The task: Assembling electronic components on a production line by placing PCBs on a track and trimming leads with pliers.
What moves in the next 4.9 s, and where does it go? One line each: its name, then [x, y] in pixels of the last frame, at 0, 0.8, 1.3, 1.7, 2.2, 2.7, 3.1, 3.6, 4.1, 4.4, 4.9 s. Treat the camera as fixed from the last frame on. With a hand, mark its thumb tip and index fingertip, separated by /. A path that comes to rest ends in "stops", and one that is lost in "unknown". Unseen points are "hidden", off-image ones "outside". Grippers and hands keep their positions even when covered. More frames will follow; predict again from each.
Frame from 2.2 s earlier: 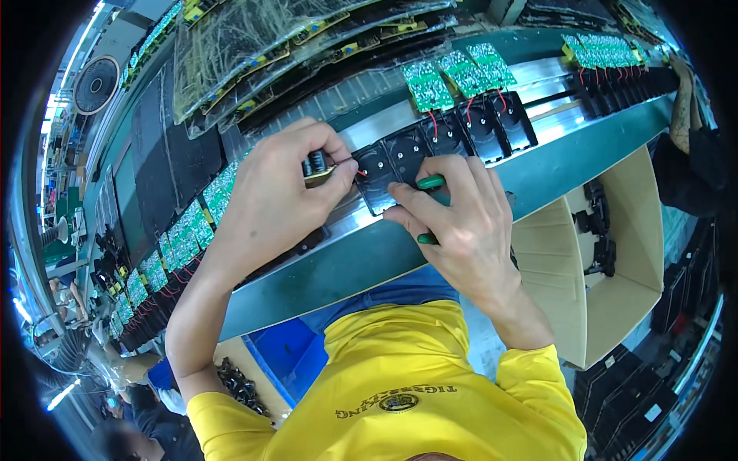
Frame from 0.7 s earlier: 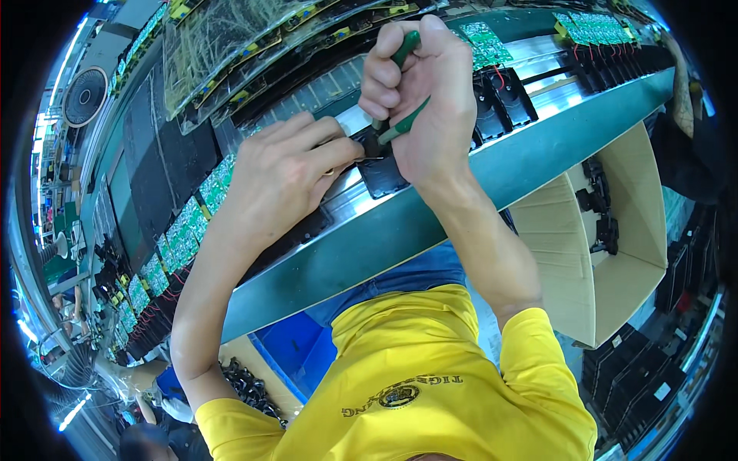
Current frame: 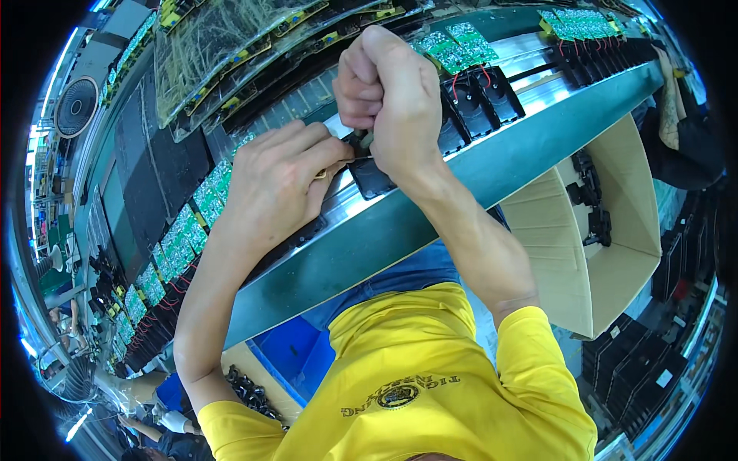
green-handled pliers: [367, 134] [430, 181] [430, 181] [430, 180] [432, 181] [453, 150] [386, 99] [375, 128] [423, 186] [445, 179] [498, 162]
green circuit board with wires: [324, 173] [340, 166] [343, 161] [344, 160] [352, 158] [348, 159] [345, 160] [334, 136] [322, 111] [292, 101] [248, 152]
black plastic housing: [370, 171] [371, 163] [371, 162] [372, 162] [373, 162] [381, 167] [381, 167] [381, 167] [373, 161] [364, 178] [332, 200]
left hand: [331, 162]/[337, 155] [348, 152]/[349, 149] [348, 148]/[346, 149] [344, 150]/[344, 145] [348, 148]/[348, 143] [354, 153]/[352, 150] [358, 159]/[351, 157] [361, 156]/[356, 152] [346, 135]/[347, 117] [352, 153]/[359, 127] outside
right hand: [365, 35]/[346, 69] [404, 186]/[397, 172] unknown

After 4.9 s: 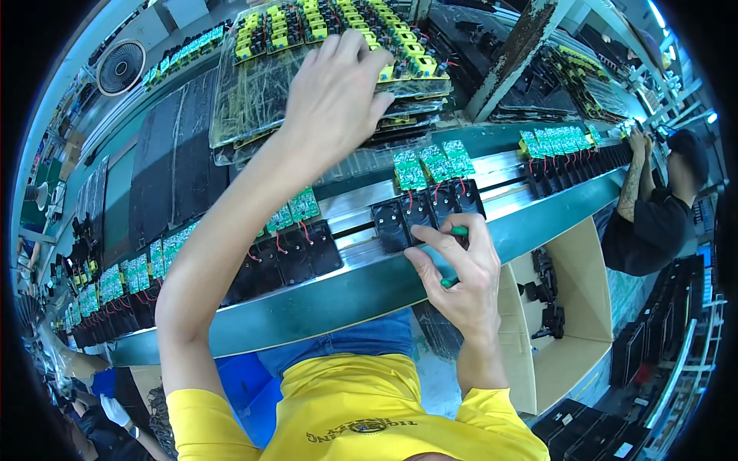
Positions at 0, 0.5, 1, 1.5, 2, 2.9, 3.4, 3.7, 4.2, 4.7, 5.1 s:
green-handled pliers: [454, 251] [480, 217] [449, 225] [460, 241] [418, 253] [421, 252] [421, 252] [421, 253] [458, 193] [410, 185] [396, 205]
green circuit board with wires: [386, 69] [395, 149] [358, 245] [359, 226] [362, 200] [368, 204] [367, 205] [374, 206] [357, 219] stops
left hand: [378, 88]/[377, 68] [385, 172]/[402, 97] [359, 260]/[375, 214] [381, 227]/[373, 224] [357, 208]/[353, 203] [361, 209]/[357, 204] [360, 211]/[354, 208] [361, 211]/[360, 204] [355, 222]/[360, 216] stops
right hand: [412, 254]/[415, 231] [426, 213]/[441, 177] [394, 217]/[394, 198] [409, 240]/[413, 224] [399, 251]/[401, 237] [398, 252]/[400, 240] [396, 252]/[400, 241] [397, 251]/[400, 241] [475, 145]/[438, 152] [434, 139]/[399, 148] [421, 142]/[391, 155]

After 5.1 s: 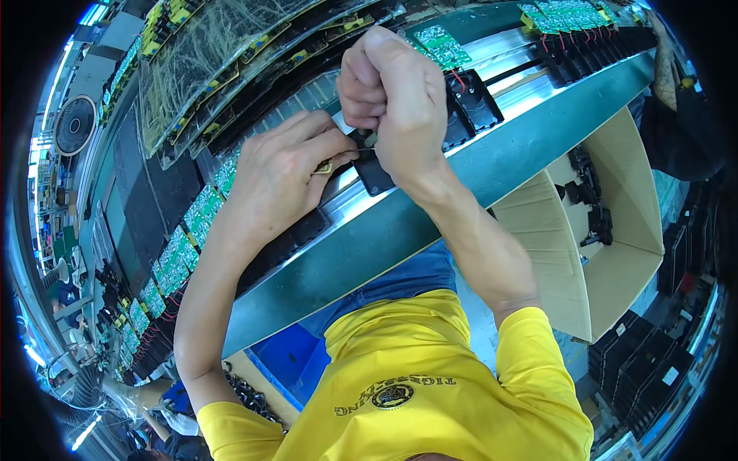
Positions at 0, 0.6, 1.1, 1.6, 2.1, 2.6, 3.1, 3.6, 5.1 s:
green-handled pliers: [367, 133] [435, 176] [437, 175] [438, 176] [432, 116] [429, 157] [426, 180] [404, 243] [376, 274]
green circuit board with wires: [324, 168] [336, 164] [345, 155] [350, 153] [351, 159] [348, 156] [342, 129] [243, 126] [348, 99]
black plastic housing: [372, 168] [376, 159] [377, 158] [378, 158] [387, 170] [387, 170] [378, 162] hidden [391, 147]
group of three boards with housings: [452, 78] [452, 78] [452, 78] [452, 78] [452, 78] [452, 78] [452, 78] [452, 78] [403, 109]
left hand: [338, 159]/[340, 152] [348, 150]/[347, 148] [352, 144]/[349, 142] [355, 141]/[351, 142] [351, 147]/[348, 147] [357, 155]/[353, 150] [348, 150]/[347, 126] [423, 259]/[385, 149] [395, 286]/[372, 249]
right hand: [372, 39]/[337, 70] [407, 180]/[407, 166] [408, 181]/[405, 166] [408, 181]/[406, 166] [386, 97]/[351, 58] [349, 42]/[329, 61] [391, 196]/[376, 162] [382, 425]/[288, 143] [387, 124]/[343, 73]

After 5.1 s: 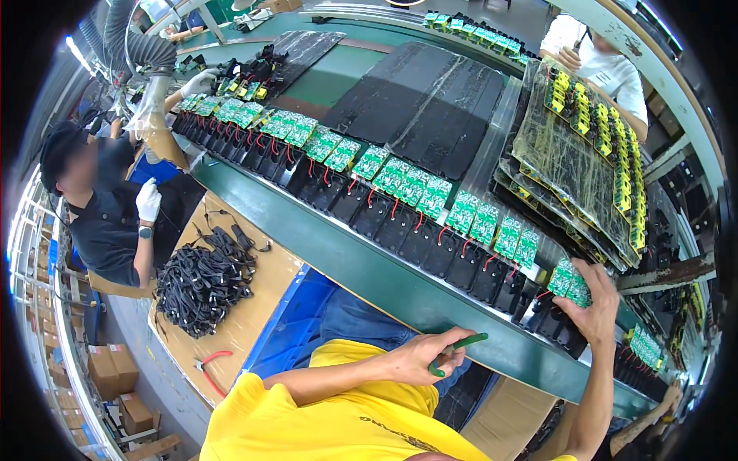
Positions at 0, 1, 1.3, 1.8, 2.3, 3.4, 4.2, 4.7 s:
green-handled pliers: [452, 350] [384, 303] [421, 334] [481, 351] [481, 357] [482, 364] [485, 370] [498, 381]
row of boards with housings: [640, 360] [640, 360] [640, 360] [621, 357] [600, 340] [566, 310] [564, 315] [565, 317]
long row of boards with housings: [369, 190] [354, 161] [347, 179] [347, 179] [347, 179] [347, 179] [474, 231] [399, 216]
left hand: [447, 367]/[474, 339] [391, 319]/[403, 283] [433, 348]/[458, 319] [483, 365]/[504, 350] [483, 368]/[505, 355] [482, 374]/[504, 359] [485, 379]/[507, 363] [498, 384]/[514, 368]
right hand: [553, 305]/[573, 265] [341, 160]/[368, 119] [455, 179]/[501, 138] [651, 385]/[650, 387] [636, 370]/[632, 373] [598, 341]/[616, 306] [586, 338]/[608, 291] [585, 342]/[606, 302]

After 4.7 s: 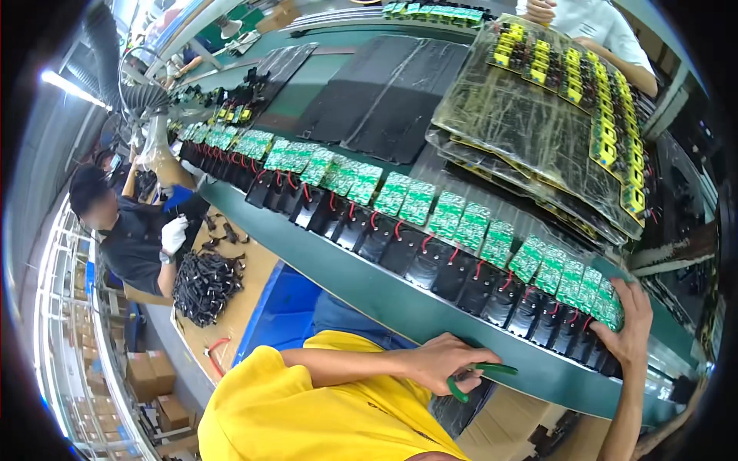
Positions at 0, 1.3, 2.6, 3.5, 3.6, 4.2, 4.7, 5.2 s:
green-handled pliers: [473, 376] [326, 271] [382, 307] [404, 319] [393, 319] [406, 309] [335, 298] [414, 338]
row of boards with housings: [559, 302] [470, 257] [507, 272] [424, 229] [424, 226] [408, 213] [351, 193] [358, 195]
long row of boards with housings: [352, 205] [274, 173] [308, 182] [278, 168] [271, 167] [219, 160] [230, 159] hidden
left hand: [471, 379]/[493, 362] [339, 268]/[334, 233] [395, 295]/[401, 270] [414, 310]/[429, 281] [409, 310]/[420, 276] [415, 298]/[414, 266] [358, 283]/[355, 255] [433, 339]/[455, 316]
right hand: [585, 333]/[612, 283] [348, 196]/[368, 156] [546, 297]/[579, 252] [440, 236]/[476, 179] [451, 247]/[492, 178] [486, 255]/[498, 208] [368, 214]/[389, 172] [611, 321]/[635, 305]

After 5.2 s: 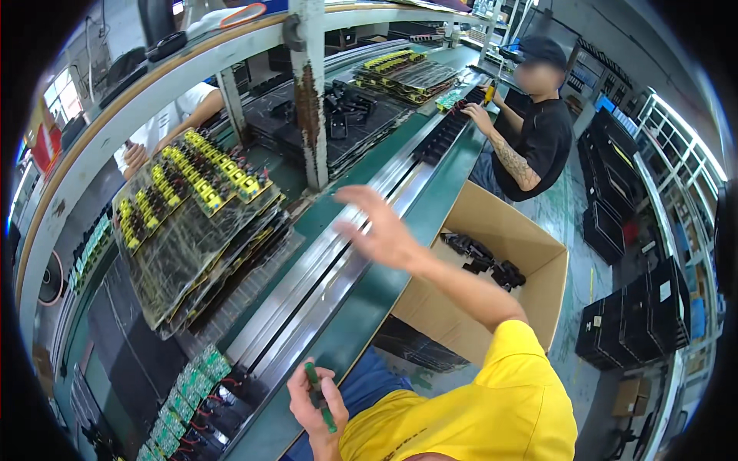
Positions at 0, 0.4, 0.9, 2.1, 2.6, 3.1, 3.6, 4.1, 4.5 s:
green-handled pliers: [319, 395] [296, 365] [245, 385] outside outside outside [195, 455] [232, 408] [278, 391]
row of boards with housings: [202, 406] [202, 406] [187, 407] outside hidden hidden hidden hidden hidden
row of black housings: [445, 135] [445, 135] [416, 177] hidden [354, 256] [354, 299] [327, 299] [285, 335] [316, 305]
left hand: [323, 381]/[305, 360] [281, 363]/[270, 344] [235, 387]/[226, 374] outside outside unknown
right hand: [337, 225]/[335, 197] [423, 161]/[429, 157] [458, 118]/[464, 120] unknown

